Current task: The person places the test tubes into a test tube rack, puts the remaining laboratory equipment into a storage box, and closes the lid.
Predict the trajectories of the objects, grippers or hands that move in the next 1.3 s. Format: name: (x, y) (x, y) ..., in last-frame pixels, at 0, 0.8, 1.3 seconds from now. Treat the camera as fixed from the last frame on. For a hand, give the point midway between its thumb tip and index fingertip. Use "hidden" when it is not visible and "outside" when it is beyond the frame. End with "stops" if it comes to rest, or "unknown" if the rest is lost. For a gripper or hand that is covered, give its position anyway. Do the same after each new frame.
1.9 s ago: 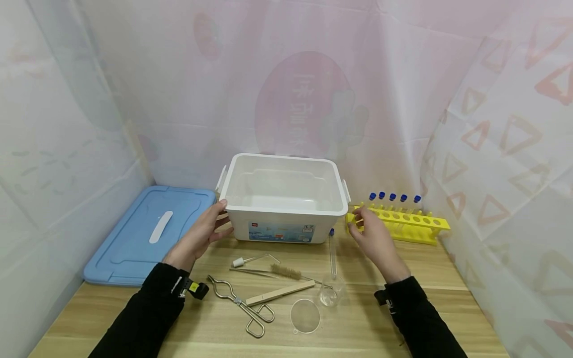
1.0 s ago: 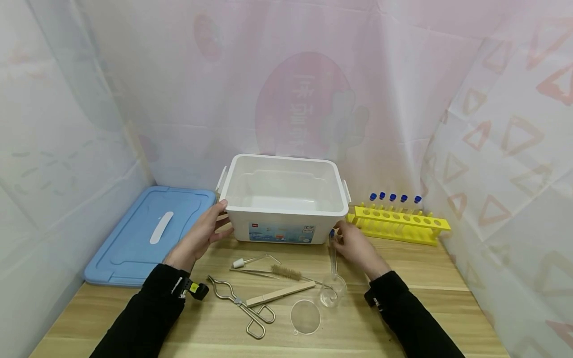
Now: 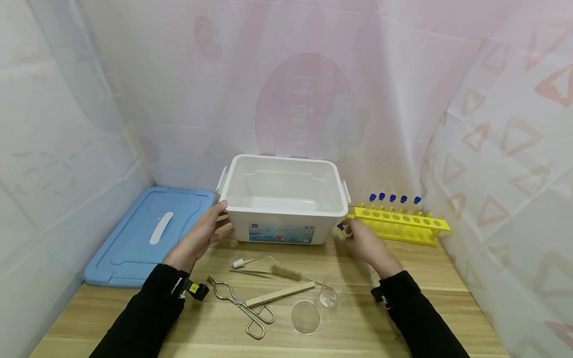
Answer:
clear test tube with blue cap: (355, 250) (371, 225) (384, 207)
right hand: (337, 232) (355, 213) (374, 200)

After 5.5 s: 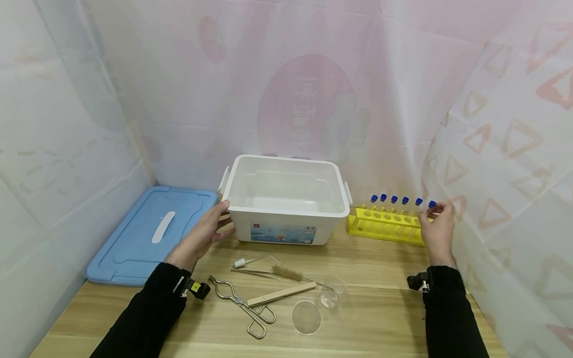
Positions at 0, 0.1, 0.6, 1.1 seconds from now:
right hand: (421, 209) (421, 209) (428, 199) (403, 195)

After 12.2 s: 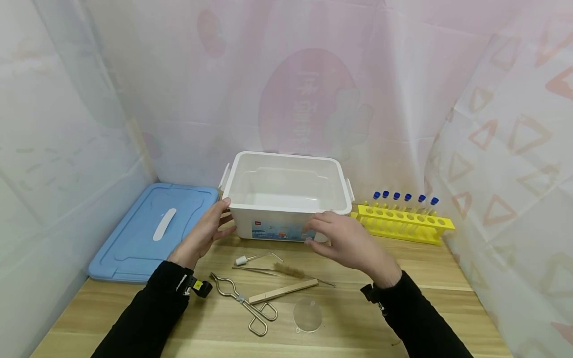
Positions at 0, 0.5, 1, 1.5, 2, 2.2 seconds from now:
clear glass funnel: (308, 314) (308, 314) (308, 314) (309, 314) (312, 307) (312, 297)
right hand: (297, 239) (294, 272) (298, 300) (303, 309) (299, 295) (299, 285)

